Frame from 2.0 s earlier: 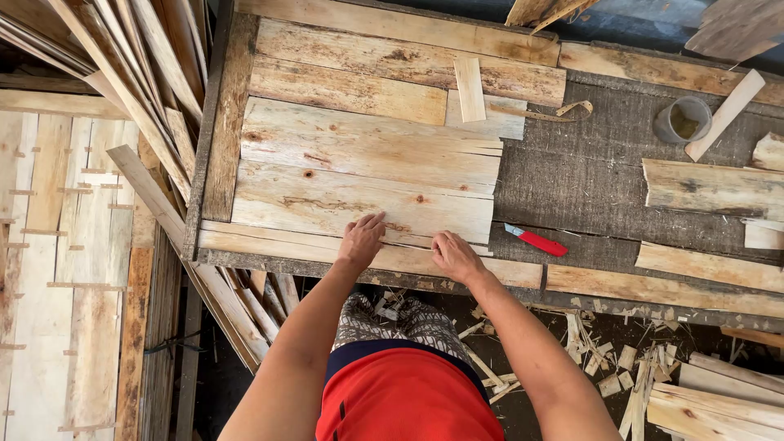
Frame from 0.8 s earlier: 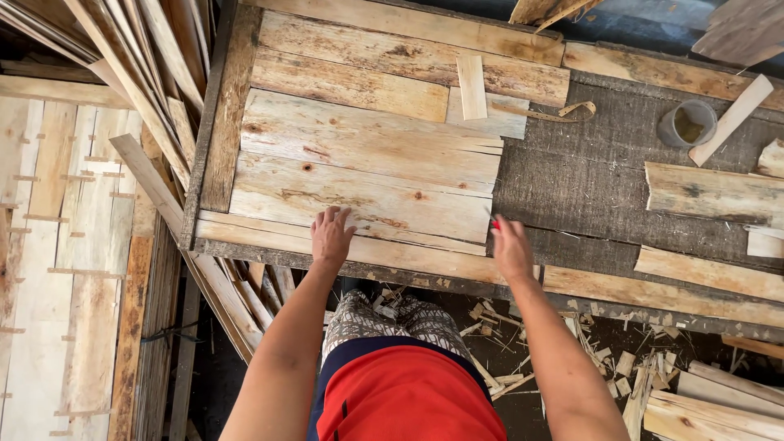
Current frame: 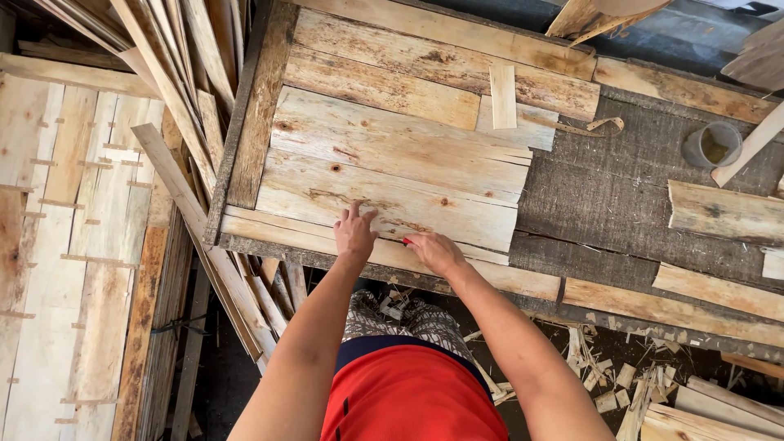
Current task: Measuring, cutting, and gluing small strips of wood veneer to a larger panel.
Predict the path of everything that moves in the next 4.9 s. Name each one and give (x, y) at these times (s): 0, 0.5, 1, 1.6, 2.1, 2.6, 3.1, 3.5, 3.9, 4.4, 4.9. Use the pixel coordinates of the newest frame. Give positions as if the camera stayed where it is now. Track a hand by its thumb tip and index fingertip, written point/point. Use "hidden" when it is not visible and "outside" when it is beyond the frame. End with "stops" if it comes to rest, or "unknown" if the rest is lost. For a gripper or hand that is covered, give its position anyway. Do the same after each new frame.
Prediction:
red utility knife: (409, 243) (407, 242) (405, 241) (405, 240) (404, 239) (406, 240) (407, 237) (407, 238) (408, 240) (426, 245) (416, 240)
left hand: (376, 237)/(376, 212) (376, 236)/(375, 210) (376, 235)/(375, 210) (375, 236)/(375, 211) (375, 236)/(375, 211) (379, 235)/(373, 210) (382, 233)/(370, 197) stops
right hand: (408, 246)/(404, 238) (405, 246)/(402, 238) (405, 245)/(403, 239) (407, 244)/(402, 238) (406, 243)/(402, 241) (407, 240)/(403, 238) (412, 240)/(403, 241) (414, 244)/(418, 255) (412, 241)/(408, 241) (424, 246)/(433, 255) (416, 242)/(414, 238)

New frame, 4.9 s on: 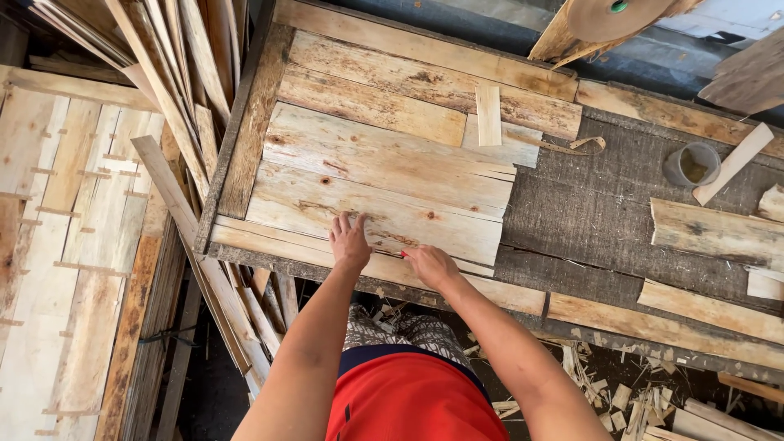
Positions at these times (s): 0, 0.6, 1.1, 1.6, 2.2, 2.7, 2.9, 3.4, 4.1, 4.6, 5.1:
red utility knife: (405, 255) (403, 255) (408, 257) (416, 260) (410, 256) (406, 256) (411, 259) (420, 257) (439, 249) stops
left hand: (371, 251)/(363, 213) (371, 249)/(363, 212) (370, 250)/(363, 213) (372, 249)/(364, 213) (372, 249)/(363, 212) (372, 249)/(362, 212) (372, 249)/(363, 212) (372, 251)/(363, 213) (357, 245)/(364, 214) stops
right hand: (407, 257)/(405, 253) (402, 257)/(405, 258) (406, 260)/(409, 262) (426, 263)/(418, 260) (413, 258)/(407, 254) (408, 259)/(408, 257) (415, 259)/(407, 254) (419, 263)/(412, 258) (393, 259)/(393, 248) (392, 248)/(394, 248) (391, 257)/(391, 253)

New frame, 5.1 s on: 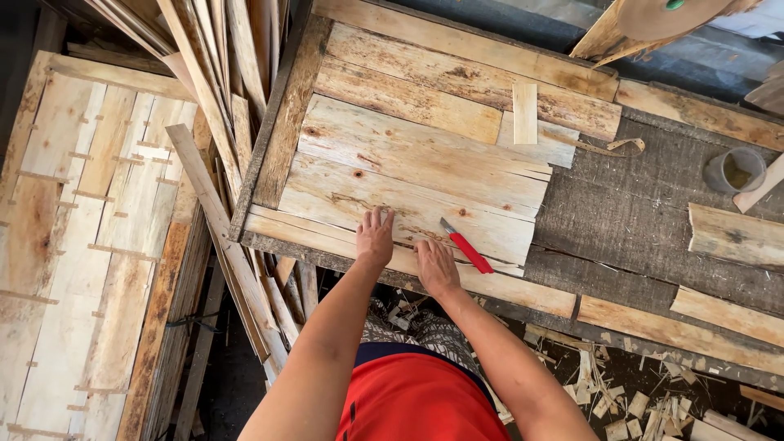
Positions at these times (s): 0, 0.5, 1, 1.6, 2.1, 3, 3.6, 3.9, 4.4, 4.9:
red utility knife: (467, 246) (467, 246) (467, 246) (466, 247) (434, 231) (356, 220) (295, 213) (292, 213) (306, 218) (312, 221)
left hand: (385, 236)/(391, 209) (386, 255)/(390, 212) (377, 260)/(387, 210) (378, 242)/(380, 233) (382, 241)/(382, 238) (290, 203)/(301, 196) (292, 201)/(305, 191) (290, 201)/(304, 191) (287, 196)/(306, 190) (289, 202)/(304, 191)
right hand: (418, 253)/(418, 249) (416, 262)/(416, 261) (416, 278)/(411, 274) (454, 252)/(462, 235) (431, 237)/(437, 223) (359, 220)/(360, 214) (299, 217)/(297, 210) (294, 218)/(295, 213) (310, 221)/(305, 214) (315, 222)/(311, 219)

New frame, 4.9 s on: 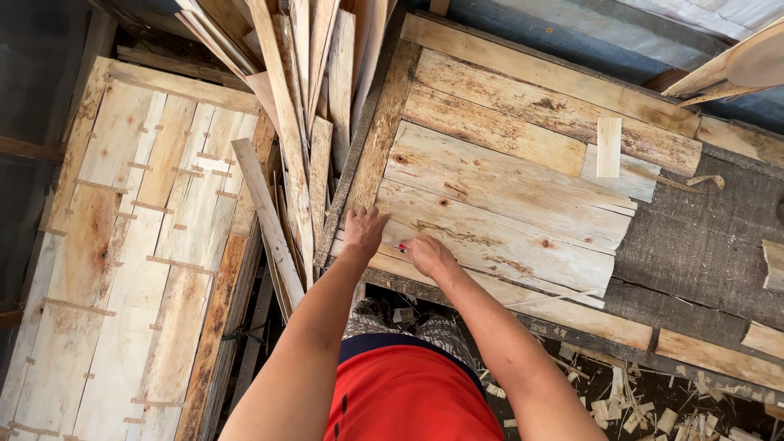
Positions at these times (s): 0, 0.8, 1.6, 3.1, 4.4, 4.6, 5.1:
red utility knife: (404, 247) (413, 254) (402, 244) (456, 242) (446, 235) (450, 238) (487, 241)
left hand: (376, 226)/(387, 214) (378, 236)/(387, 214) (374, 231)/(385, 211) (365, 227)/(384, 213) (382, 241)/(371, 236) (380, 242)/(373, 224) (428, 251)/(424, 219)
right hand: (408, 249)/(400, 244) (421, 257)/(408, 245) (405, 247)/(399, 243) (417, 257)/(418, 249) (448, 250)/(452, 226) (455, 254)/(455, 229) (490, 255)/(493, 233)

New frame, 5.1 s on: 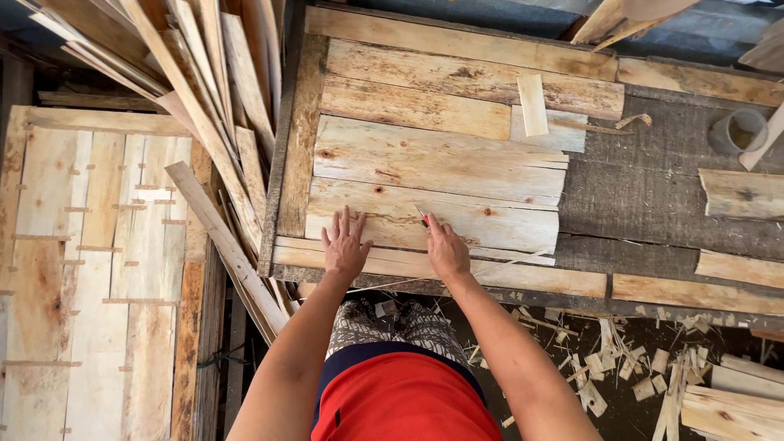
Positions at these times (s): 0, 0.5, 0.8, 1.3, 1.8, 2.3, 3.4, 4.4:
red utility knife: (426, 222) (426, 224) (425, 226) (428, 228) (451, 244) (490, 274) (546, 253) (531, 210)
left hand: (372, 242)/(362, 210) (378, 248)/(364, 212) (378, 248)/(363, 213) (381, 242)/(365, 212) (391, 242)/(379, 213) (431, 245)/(401, 217) (447, 244)/(429, 212) (453, 251)/(439, 205)
right hand: (431, 235)/(432, 213) (428, 239)/(432, 216) (428, 238)/(431, 216) (432, 245)/(434, 221) (452, 253)/(458, 231) (496, 281)/(494, 267) (527, 258)/(547, 258) (531, 217)/(532, 207)

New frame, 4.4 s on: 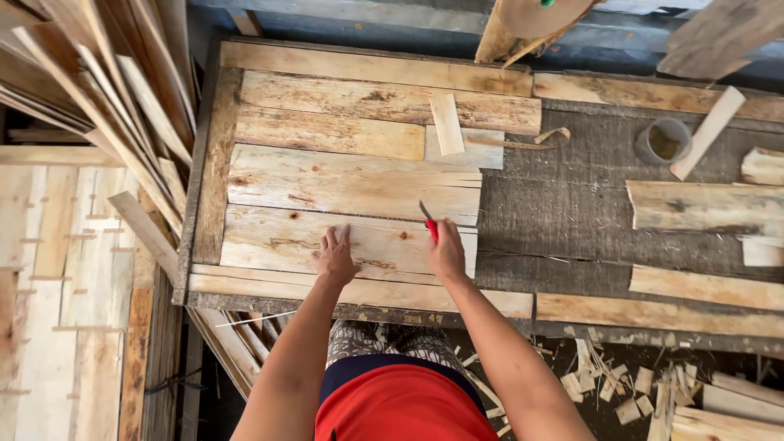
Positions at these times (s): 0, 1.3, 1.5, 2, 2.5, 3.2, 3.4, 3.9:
red utility knife: (431, 227) (357, 189) (358, 190) (387, 187) (386, 183) (342, 181) (335, 182) (397, 189)
left hand: (361, 270)/(346, 224) (338, 255)/(330, 197) stops
right hand: (432, 234)/(433, 224) (362, 196)/(361, 168) (364, 196)/(362, 169) (394, 194)/(395, 166) (391, 191)/(393, 165) (351, 184)/(348, 159) (343, 190)/(339, 165) (394, 198)/(405, 178)

